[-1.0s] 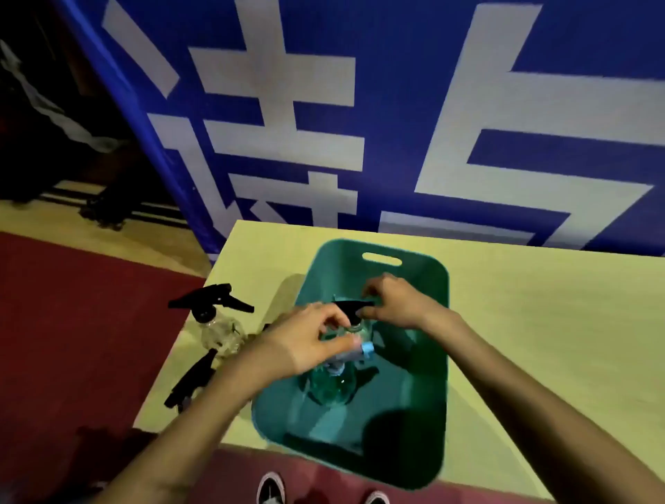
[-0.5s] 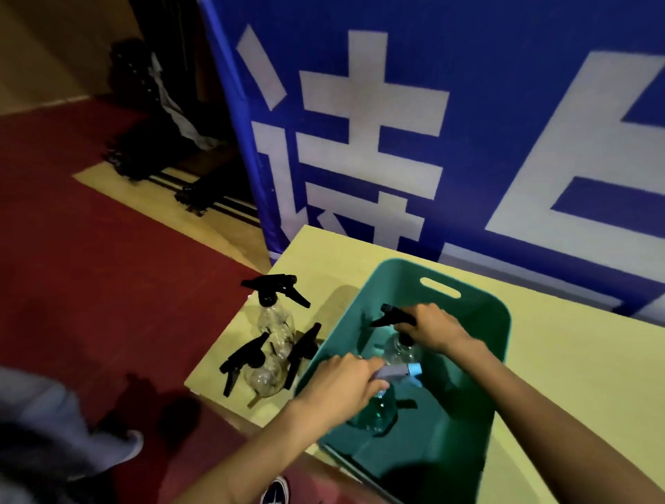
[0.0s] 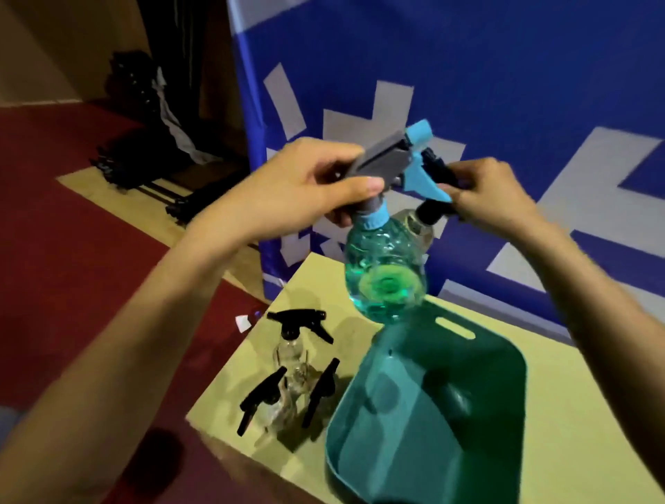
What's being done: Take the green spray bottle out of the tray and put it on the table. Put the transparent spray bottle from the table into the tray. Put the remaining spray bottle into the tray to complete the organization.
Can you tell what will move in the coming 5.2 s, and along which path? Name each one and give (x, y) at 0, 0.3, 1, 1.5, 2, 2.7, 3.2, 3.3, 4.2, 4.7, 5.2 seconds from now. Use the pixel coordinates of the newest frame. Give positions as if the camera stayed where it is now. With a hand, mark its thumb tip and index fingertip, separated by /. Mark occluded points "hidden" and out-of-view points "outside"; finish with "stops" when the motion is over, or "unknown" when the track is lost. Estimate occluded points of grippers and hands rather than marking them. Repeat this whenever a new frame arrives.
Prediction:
green spray bottle: (383, 249) (323, 247) (318, 327) stops
clear spray bottle with black trigger: (420, 221) (368, 250) (347, 324) (355, 323) stops
clear spray bottle with black trigger: (292, 348) (292, 348) (292, 348) (292, 348) (292, 348) (291, 322) (447, 382) (442, 420) (402, 445) (397, 445) (392, 436)
clear spray bottle with black trigger: (273, 405) (273, 405) (273, 405) (273, 405) (266, 400) (258, 344) (441, 417) (428, 450) (385, 491) (391, 496) (390, 495)
clear spray bottle with black trigger: (321, 397) (321, 397) (321, 397) (319, 390) (321, 400) (346, 339) (469, 340) (461, 376) (401, 411) (407, 412) (402, 402)
left hand: (376, 184)/(380, 194) (341, 211)/(328, 218) (326, 305)/(335, 294) (266, 378)/(270, 368) (261, 389)/(282, 375) (285, 308)/(299, 297) (448, 376)/(461, 359) (436, 413)/(454, 401) (393, 472)/(406, 448) (392, 461)/(394, 453) (398, 456)/(399, 446)
right hand: (431, 187)/(432, 195) (372, 212)/(375, 211) (355, 311)/(358, 307) (314, 361)/(337, 345) (345, 366)/(341, 328) (352, 307)/(351, 278) (488, 305)/(475, 295) (471, 336)/(456, 323) (402, 387)/(389, 352) (407, 384)/(397, 368) (414, 381)/(399, 370)

